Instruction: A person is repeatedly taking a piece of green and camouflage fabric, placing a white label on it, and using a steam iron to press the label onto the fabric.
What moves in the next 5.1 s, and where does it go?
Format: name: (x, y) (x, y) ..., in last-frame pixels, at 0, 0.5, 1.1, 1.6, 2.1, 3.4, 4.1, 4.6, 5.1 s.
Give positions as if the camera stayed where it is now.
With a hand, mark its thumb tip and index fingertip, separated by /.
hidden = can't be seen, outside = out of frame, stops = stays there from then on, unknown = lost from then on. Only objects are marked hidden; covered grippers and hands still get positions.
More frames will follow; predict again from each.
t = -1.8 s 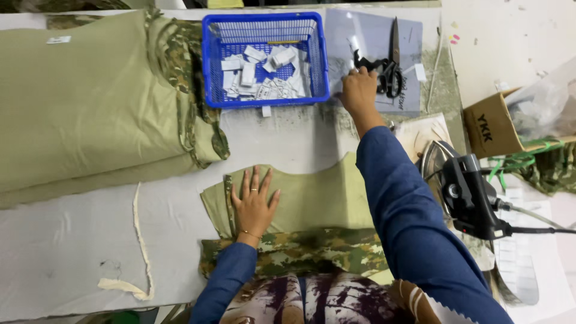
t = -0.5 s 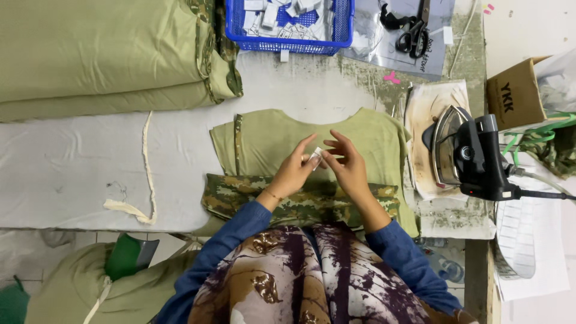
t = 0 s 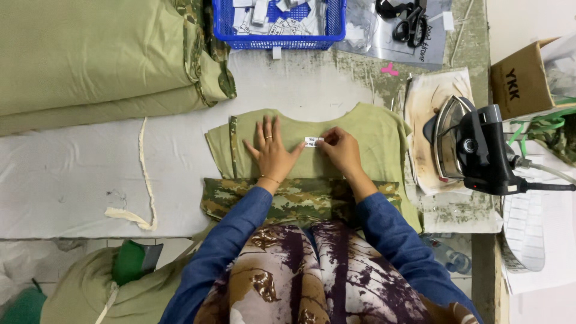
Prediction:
black steam iron: (477, 148) (477, 148) (477, 148) (477, 148) hidden (317, 137) (472, 144) (475, 151) (475, 151)
left hand: (303, 151)/(279, 123) (303, 152)/(276, 123) (295, 148)/(278, 125) (278, 139)/(264, 120) (279, 138)/(263, 118) (264, 163)/(258, 153) (276, 182)/(273, 170) (298, 208)/(292, 198) (250, 196)/(253, 188)
right hand: (317, 148)/(325, 144) (322, 151)/(337, 143) (319, 146)/(334, 143) (408, 37)/(448, 73) outside/(551, 6) (287, 144)/(293, 119) (474, 109)/(497, 124) (304, 198)/(308, 198) (360, 196)/(354, 181)

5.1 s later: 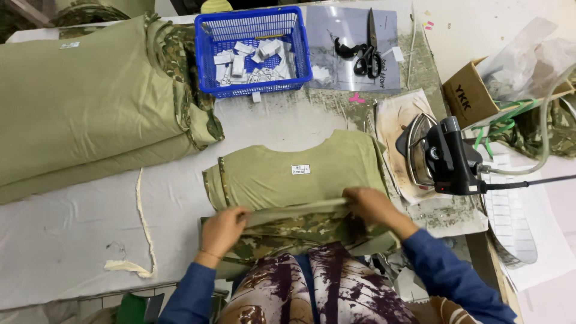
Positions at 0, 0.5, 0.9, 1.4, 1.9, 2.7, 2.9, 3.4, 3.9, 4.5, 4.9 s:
white printed label: hidden hidden hidden hidden hidden hidden (324, 76) (307, 192) (276, 167) (292, 183) (295, 192)
green and camouflage fabric piece: (297, 221) (297, 192) (292, 190) stops
left hand: (248, 229)/(249, 221) (246, 166)/(236, 166) (281, 193)/(274, 173) (268, 184)/(250, 167) (269, 184)/(252, 167) (268, 182)/(251, 166) (268, 183)/(250, 167) (265, 176)/(252, 161) (275, 171)/(271, 161) (298, 192)/(294, 180) (298, 197)/(296, 187)
right hand: (351, 214)/(344, 201) (343, 157)/(343, 150) (311, 184)/(317, 159) (312, 180)/(318, 157) (327, 116)/(336, 102) (320, 81)/(318, 84) (326, 85)/(329, 82) (316, 202)/(316, 191) (312, 175)/(312, 165) (302, 189)/(303, 179) (303, 198)/(303, 189)

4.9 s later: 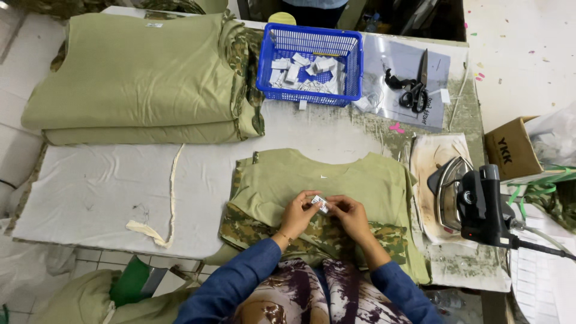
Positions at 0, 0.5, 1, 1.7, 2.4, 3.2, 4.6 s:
black steam iron: (475, 202) (475, 202) (475, 202) (475, 202) (475, 202) (475, 202) (411, 190)
white printed label: (320, 203) (326, 197) (327, 196) (333, 187) (312, 196) stops
left hand: (322, 209)/(322, 198) (301, 193)/(305, 188) (301, 193)/(305, 187) (287, 186)/(280, 169) (301, 199)/(276, 168) (303, 202)/(278, 169) (290, 222)/(286, 203)
right hand: (325, 211)/(327, 203) (334, 205)/(333, 200) (333, 205)/(332, 200) (341, 193)/(344, 186) (321, 205)/(336, 196) (321, 204)/(336, 197) (394, 170)/(414, 177)

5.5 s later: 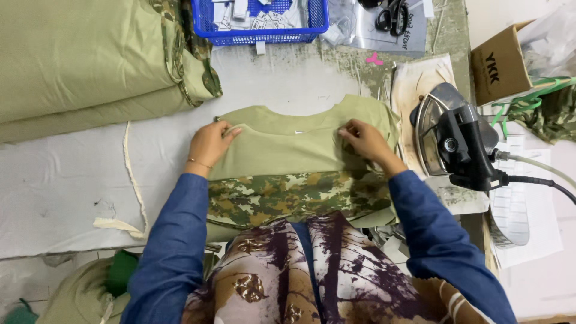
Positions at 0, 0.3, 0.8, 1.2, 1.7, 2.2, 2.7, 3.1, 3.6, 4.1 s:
white printed label: hidden hidden hidden hidden hidden (269, 125) (262, 130) (255, 130) (287, 161) (286, 154)
white printed label: hidden hidden hidden hidden hidden (279, 123) (344, 37) (332, 36) stops
left hand: (242, 136)/(233, 136) (240, 131)/(233, 129) (266, 149)/(254, 125) (268, 150)/(257, 125) (289, 156)/(290, 142) (271, 137)/(275, 132) (264, 141)/(262, 135) (256, 133)/(260, 134) (276, 160)/(250, 140) (278, 160)/(243, 133)
right hand: (341, 139)/(345, 135) (351, 124)/(354, 121) (339, 32)/(338, 23) (336, 36)/(336, 35) (355, 42)/(352, 27) (284, 147)/(282, 138) (343, 46)/(342, 45) (307, 87)/(307, 89) (294, 162)/(294, 160) (295, 161)/(313, 152)

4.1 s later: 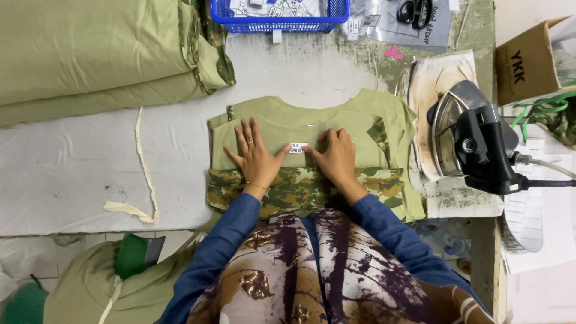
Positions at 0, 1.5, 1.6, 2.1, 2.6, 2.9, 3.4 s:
black steam iron: (478, 148) (359, 135) (317, 142) (434, 124) (485, 135) stops
left hand: (289, 153)/(255, 124) (235, 141)/(229, 128) (225, 144)/(221, 131) (286, 181)/(284, 169) (294, 182)/(292, 169) (304, 200)/(292, 189) (274, 191)/(279, 188)
right hand: (306, 154)/(325, 146) (332, 139)/(344, 128) (282, 166)/(286, 143) (410, 100)/(431, 102) (417, 121)/(426, 104) (303, 188)/(306, 189) (350, 189)/(344, 181)

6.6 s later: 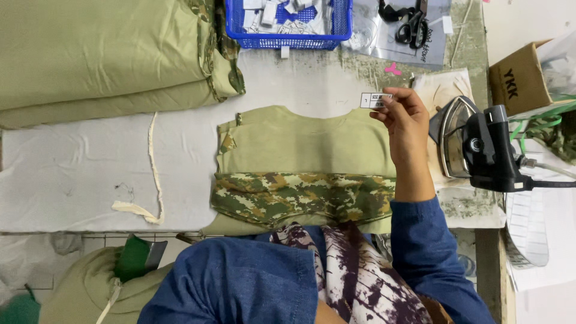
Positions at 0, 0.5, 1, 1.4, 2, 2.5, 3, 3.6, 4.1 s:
black steam iron: (483, 148) (483, 148) (483, 148) (483, 148) (483, 148) (449, 146) (345, 148) (485, 151) (485, 151)
white printed label: (375, 101) (337, 146) (305, 165) (309, 155) (306, 155) (306, 155) (306, 155) (306, 155) hidden
green and camouflage fabric piece: (306, 196) (306, 196) (306, 196) (306, 196) (306, 196) (306, 196) (306, 196) (309, 196) (316, 158)
right hand: (387, 106)/(387, 101) (345, 160)/(346, 154) (312, 169)/(311, 162) (317, 162)/(333, 151) (349, 150)/(365, 134) (436, 123)/(454, 121) (320, 153)/(331, 137) (406, 154)/(424, 121) (378, 146)/(378, 141)

